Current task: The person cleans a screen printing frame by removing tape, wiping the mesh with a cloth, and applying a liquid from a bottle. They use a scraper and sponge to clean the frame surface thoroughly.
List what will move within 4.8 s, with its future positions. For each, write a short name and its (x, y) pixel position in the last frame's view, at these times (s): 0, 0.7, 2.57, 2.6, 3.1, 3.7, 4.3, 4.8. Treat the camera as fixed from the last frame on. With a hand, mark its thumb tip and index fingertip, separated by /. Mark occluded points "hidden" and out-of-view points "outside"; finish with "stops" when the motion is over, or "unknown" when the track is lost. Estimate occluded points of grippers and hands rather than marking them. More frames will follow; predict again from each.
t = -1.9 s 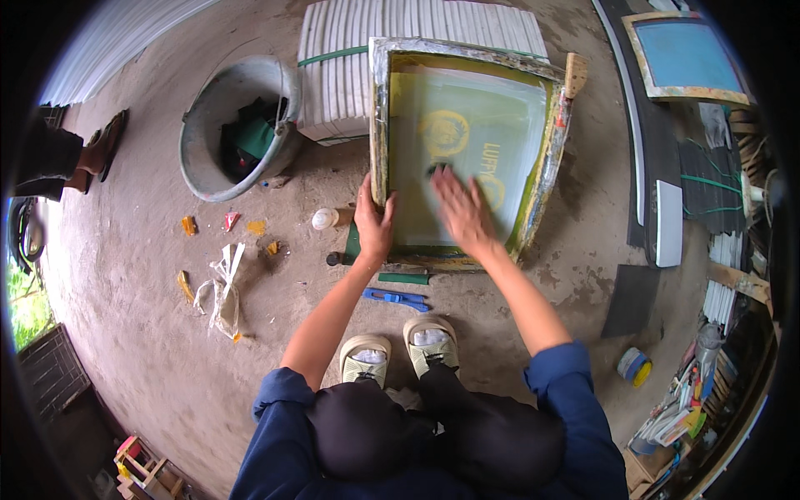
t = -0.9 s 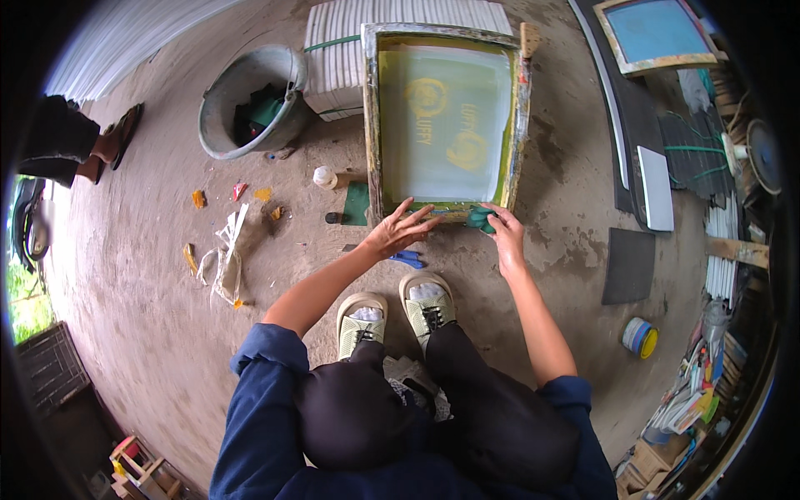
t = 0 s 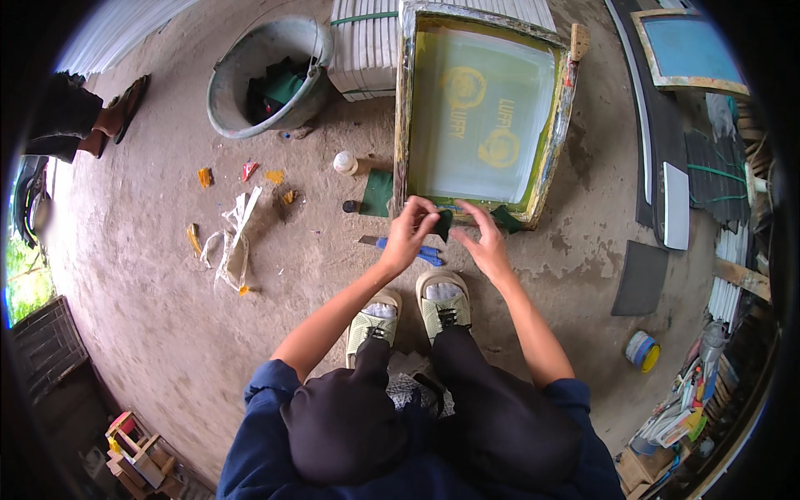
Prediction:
wooden screen printing frame: (482, 116) (482, 116) (484, 117) (484, 119) (485, 132) stops
small green cloth: (442, 225) (522, 211) (539, 77) (539, 79) (531, 94) (448, 151) (484, 166) (480, 170)
left hand: (436, 216)/(431, 211) (447, 223)/(445, 214) (412, 215)/(393, 171) (410, 217)/(391, 173) (410, 231)/(392, 188) (406, 231)/(390, 188) (395, 226)/(390, 201) (370, 239)/(371, 221)
right hand: (461, 228)/(468, 207) (527, 208)/(525, 200) (498, 102)/(527, 80) (499, 102)/(529, 81) (480, 120)/(504, 95) (445, 193)/(441, 155) (483, 189)/(480, 162) (428, 230)/(423, 225)

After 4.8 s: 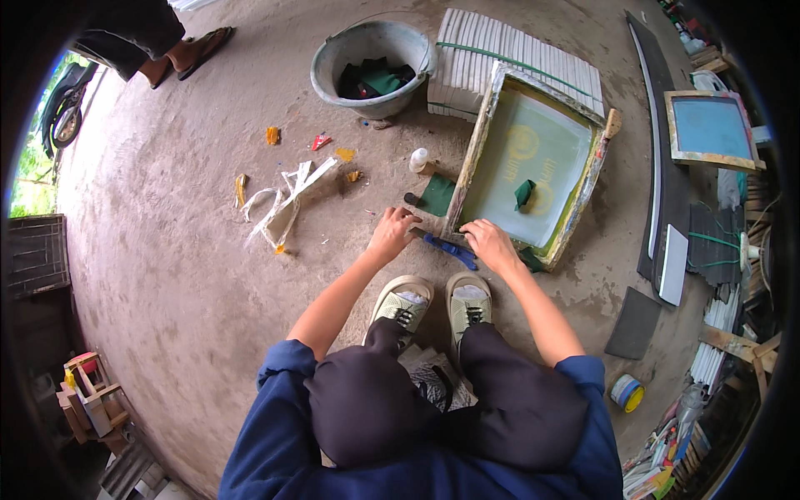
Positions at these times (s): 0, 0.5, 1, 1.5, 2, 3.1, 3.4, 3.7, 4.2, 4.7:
small green cloth: (530, 260) (530, 260) (530, 260) (530, 260) (530, 260) (530, 260) (528, 254) (525, 256) (469, 232) (458, 235)
small green cloth: (524, 194) (524, 194) (524, 194) (524, 194) (524, 194) (524, 194) (524, 194) (520, 193) (521, 226) (491, 204)
blue utility knife: (449, 247) (435, 246) (465, 253) (450, 250) (448, 272) (420, 222) stops
left hand: (413, 234)/(420, 218) (416, 243)/(415, 235) (437, 226)/(433, 222) (435, 222)/(431, 218) (425, 201)/(421, 198) (404, 187)/(404, 181) (470, 211)/(475, 199) (504, 201)/(522, 194) (453, 231)/(478, 220) (423, 171)/(414, 147)
right hand: (469, 236)/(465, 231) (441, 255)/(441, 239) (456, 246)/(470, 234) (449, 246)/(458, 223) (445, 258)/(450, 242) (546, 214)/(546, 208) (525, 258)/(534, 253) (526, 261)/(531, 256) (521, 231)/(517, 226) (491, 199)/(487, 197)

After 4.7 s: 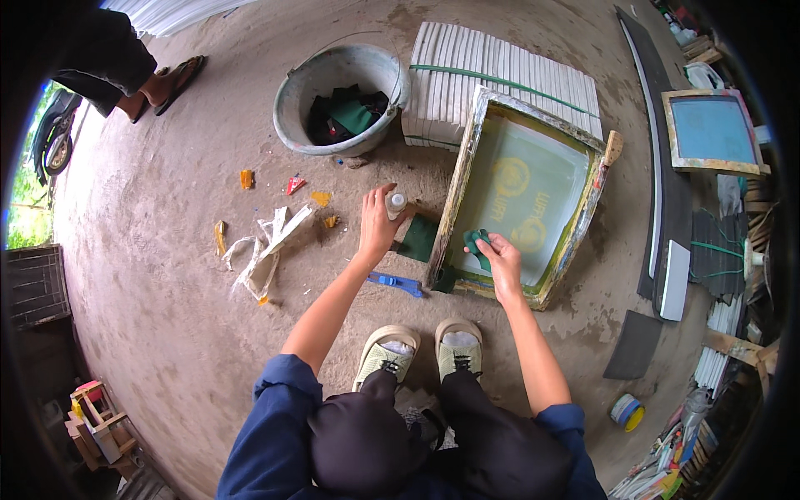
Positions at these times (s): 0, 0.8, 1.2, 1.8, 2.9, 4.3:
small green cloth: (479, 246) (507, 257) (509, 250) (530, 236) (505, 245) (559, 180)
small white plastic bottle: (395, 204) (489, 252) (500, 248) (439, 215) (397, 209) (397, 209)
left hand: (404, 212)/(392, 187) (493, 266)/(487, 242) (497, 263)/(493, 243) (449, 224)/(445, 203) (395, 226)/(375, 202) (438, 239)/(427, 206)
right hand: (479, 240)/(475, 237) (510, 255)/(505, 241) (517, 253)/(510, 243) (532, 241)/(534, 232) (481, 269)/(506, 242) (530, 199)/(560, 180)

